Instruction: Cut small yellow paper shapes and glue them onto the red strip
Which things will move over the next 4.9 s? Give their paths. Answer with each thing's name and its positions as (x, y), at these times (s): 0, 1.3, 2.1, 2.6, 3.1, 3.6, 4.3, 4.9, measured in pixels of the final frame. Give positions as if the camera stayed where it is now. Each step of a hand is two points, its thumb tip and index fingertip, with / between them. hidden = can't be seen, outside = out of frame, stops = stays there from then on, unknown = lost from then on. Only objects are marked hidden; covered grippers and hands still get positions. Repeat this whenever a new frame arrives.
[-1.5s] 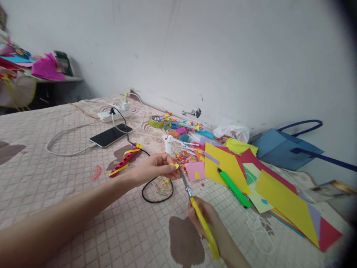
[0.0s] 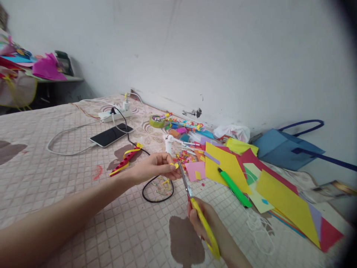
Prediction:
scissors with yellow and red handles: (195, 207) (196, 209) (196, 207) (195, 207) (210, 188) (209, 193) stops
small yellow paper flower: (176, 166) (174, 168) (176, 166) (176, 166) (174, 169) (168, 173) (163, 183) (163, 184)
left hand: (177, 169)/(173, 169) (175, 170)/(171, 171) (177, 168)/(173, 169) (178, 168)/(173, 169) (174, 170)/(169, 174) (169, 174)/(164, 178) (162, 186)/(162, 191) (165, 185)/(164, 183)
right hand: (187, 208)/(191, 216) (186, 209)/(193, 219) (186, 208)/(189, 217) (186, 208)/(190, 216) (210, 191)/(214, 187) (210, 185)/(211, 185) (169, 188)/(164, 189) (164, 185)/(167, 190)

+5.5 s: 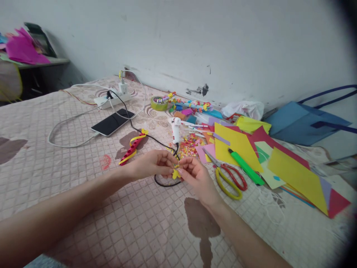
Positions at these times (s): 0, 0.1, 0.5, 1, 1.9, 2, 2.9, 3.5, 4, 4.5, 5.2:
red strip with black dots and yellow ribbon: (133, 148) (133, 148) (133, 148) (133, 148) (133, 148) (133, 148) (133, 148) (133, 148) (131, 150) (141, 159) (144, 164)
small yellow paper flower: (176, 173) (179, 173) (171, 191) (171, 191) (171, 191) (171, 191) (170, 194) (183, 211) (183, 210) (184, 208) (191, 173)
small yellow paper flower: hidden hidden (162, 153) (178, 168) (179, 173) (179, 173) hidden hidden hidden hidden hidden
left hand: (176, 171)/(177, 165) (170, 158)/(171, 154) (162, 152)/(163, 154) (176, 168)/(177, 167) (179, 176)/(180, 169) (179, 177)/(180, 169) (137, 128)/(136, 128) (138, 133)/(135, 134) (143, 140)/(140, 133) (158, 149)/(156, 147) (155, 155)/(151, 142)
right hand: (179, 169)/(181, 165) (180, 169)/(182, 166) (178, 176)/(177, 178) (177, 171)/(176, 169) (182, 167)/(183, 174) (182, 168)/(183, 174) (175, 192)/(178, 195) (185, 209)/(189, 209) (184, 207)/(188, 207) (185, 206)/(190, 205) (192, 173)/(196, 175)

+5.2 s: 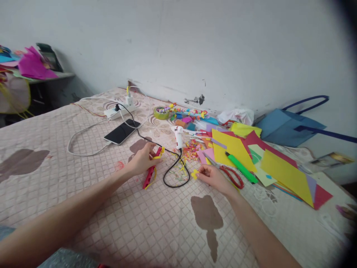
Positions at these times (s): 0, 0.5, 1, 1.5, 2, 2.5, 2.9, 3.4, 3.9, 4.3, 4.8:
white hot glue gun: (179, 135) (179, 135) (179, 135) (179, 135) (179, 133) (191, 133) (187, 148) (185, 152) (184, 152) (184, 152) (184, 137)
small yellow paper flower: (195, 174) (195, 172) (173, 163) (155, 150) (145, 147) (144, 149) (152, 148) (151, 148) (151, 148) (151, 148) (142, 147)
left hand: (162, 160)/(157, 148) (157, 154)/(158, 149) (154, 154)/(155, 151) (156, 150)/(155, 151) (146, 145)/(144, 147) (146, 145)/(148, 146) (149, 149)/(151, 149) (147, 151)/(151, 150) (148, 151)/(151, 150) (148, 151)/(151, 149) (144, 142)/(145, 143)
right hand: (196, 174)/(199, 176) (197, 172)/(199, 174) (175, 163)/(180, 166) (167, 149)/(167, 154) (175, 138)/(180, 140) (190, 138)/(190, 144) (183, 158)/(189, 166) (181, 161)/(185, 171) (180, 161)/(186, 171) (181, 161)/(185, 171) (182, 143)/(184, 144)

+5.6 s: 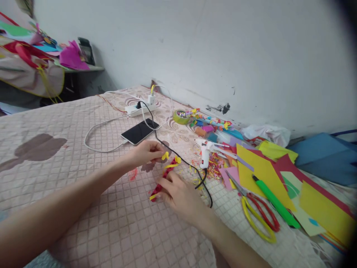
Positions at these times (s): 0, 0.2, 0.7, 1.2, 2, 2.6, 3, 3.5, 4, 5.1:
red strip with black dots and yellow ribbon: (165, 177) (171, 178) (172, 171) (175, 168) (172, 168) (172, 169) (174, 167) (174, 172) (173, 172) (173, 177)
small yellow paper flower: (166, 156) (167, 160) (171, 163) (170, 159) (170, 157) (172, 157) (172, 156) (170, 160) stops
left hand: (166, 155)/(163, 157) (167, 158)/(164, 160) (172, 161)/(168, 165) (171, 157)/(168, 158) (172, 155)/(168, 157) (174, 156)/(168, 153) (169, 149)/(166, 149) (160, 154)/(158, 155) (161, 154)/(158, 153) (164, 155)/(162, 155)
right hand: (159, 192)/(160, 188) (162, 192)/(165, 188) (173, 187)/(172, 181) (176, 185)/(175, 180) (174, 186)/(173, 181) (173, 187)/(173, 182) (175, 185)/(176, 181) (175, 185)/(175, 179) (175, 182)/(178, 179) (203, 152)/(205, 156)

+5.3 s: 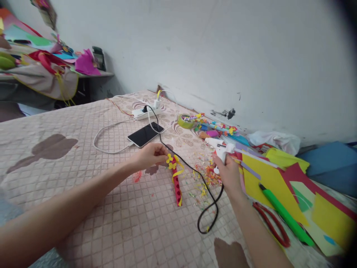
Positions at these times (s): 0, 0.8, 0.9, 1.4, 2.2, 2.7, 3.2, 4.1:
white hot glue gun: (221, 150) (223, 158) (223, 158) (224, 159) (214, 164) (217, 165) (215, 165) (219, 155)
small yellow paper flower: (170, 158) (170, 156) (170, 156) (170, 156) (173, 157) (177, 157) (175, 158) (175, 154)
left hand: (169, 159)/(168, 158) (170, 156)/(168, 156) (170, 156)/(167, 156) (170, 157)/(168, 156) (170, 156)/(172, 152) (170, 156)/(173, 155) (171, 157)/(173, 155) (169, 151)/(170, 152)
right hand: (214, 156)/(215, 163) (216, 168)/(219, 176) (216, 168)/(218, 176) (216, 170)/(219, 177) (210, 172)/(213, 184) (212, 173)/(211, 185) (210, 174)/(212, 189) (212, 160)/(212, 165)

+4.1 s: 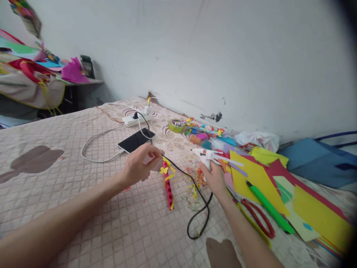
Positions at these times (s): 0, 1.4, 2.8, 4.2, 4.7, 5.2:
red strip with black dots and yellow ribbon: (168, 185) (170, 179) (172, 172) stops
small yellow paper flower: (164, 170) (169, 165) stops
small yellow paper flower: (164, 159) (166, 161) (167, 165) stops
left hand: (158, 156)/(159, 157) (160, 160)/(163, 161) (167, 165)/(163, 160) stops
right hand: (201, 162)/(202, 167) (172, 183)/(173, 186) (175, 182)/(175, 181) stops

